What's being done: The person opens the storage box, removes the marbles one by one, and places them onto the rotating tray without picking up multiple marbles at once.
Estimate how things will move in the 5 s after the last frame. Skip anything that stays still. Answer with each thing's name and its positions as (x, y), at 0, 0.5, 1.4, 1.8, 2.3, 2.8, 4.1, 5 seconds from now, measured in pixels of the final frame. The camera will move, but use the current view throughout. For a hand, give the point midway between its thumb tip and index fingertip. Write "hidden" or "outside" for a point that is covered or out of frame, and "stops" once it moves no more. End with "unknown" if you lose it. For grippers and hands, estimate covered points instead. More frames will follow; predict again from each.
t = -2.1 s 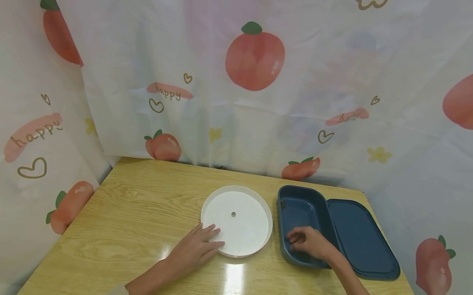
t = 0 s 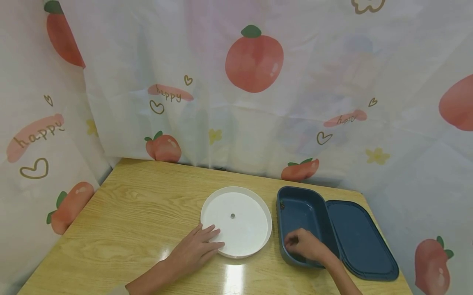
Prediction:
grey glass marble: hidden (288, 230) (259, 214) (249, 211) (238, 214) stops
right hand: (293, 248) (294, 230) (267, 214) (256, 210) (246, 213) (246, 213) (246, 213) (259, 211)

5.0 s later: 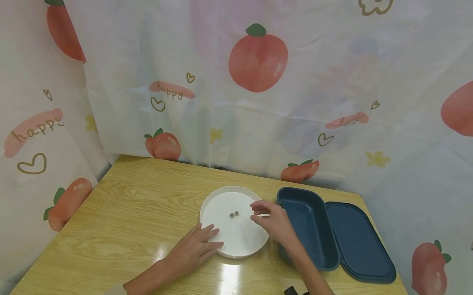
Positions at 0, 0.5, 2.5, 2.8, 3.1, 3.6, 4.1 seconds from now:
blue glass marble: hidden hidden hidden hidden (286, 240) (283, 224) (262, 212)
right hand: (259, 211) (282, 223) (291, 247) (292, 247) (293, 241) (289, 223) (270, 213)

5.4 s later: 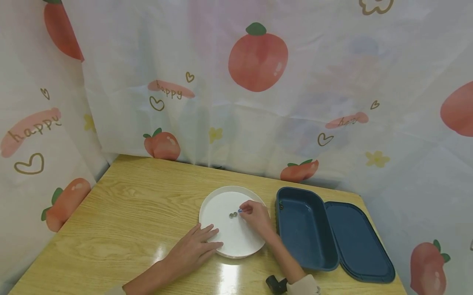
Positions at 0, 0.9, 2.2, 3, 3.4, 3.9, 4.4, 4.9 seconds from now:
right hand: (249, 211) (248, 212) (257, 209) (294, 227) (300, 238) (296, 244) (294, 249) (293, 249)

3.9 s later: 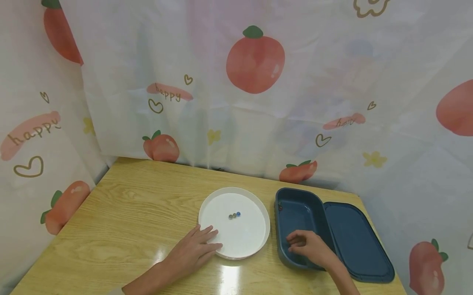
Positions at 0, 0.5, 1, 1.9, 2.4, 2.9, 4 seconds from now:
yellow glass marble: hidden hidden hidden (288, 240) (284, 226) (266, 213) (241, 202)
right hand: (295, 244) (293, 249) (292, 249) (295, 239) (291, 226) (275, 213) (250, 202)

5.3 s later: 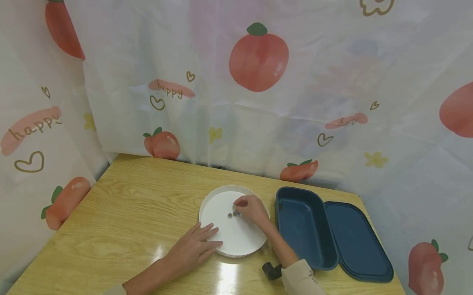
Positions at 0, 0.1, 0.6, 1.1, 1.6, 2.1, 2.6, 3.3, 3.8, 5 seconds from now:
right hand: (243, 206) (243, 206) (243, 207) (245, 205) (259, 195) (279, 191) (290, 194) (290, 198) stops

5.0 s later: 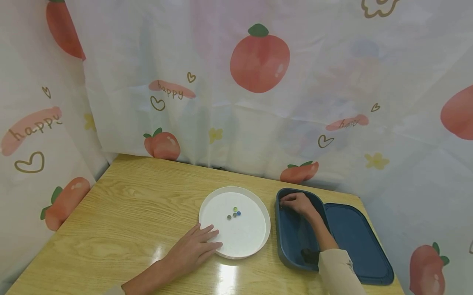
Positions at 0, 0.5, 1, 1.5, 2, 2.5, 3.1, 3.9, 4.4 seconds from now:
green glass marble: (282, 204) (284, 199) (272, 193) (250, 200) (242, 205) (241, 207) stops
right hand: (289, 202) (293, 196) (281, 192) (259, 199) (251, 204) (250, 207) (248, 208) (255, 201) (275, 192)

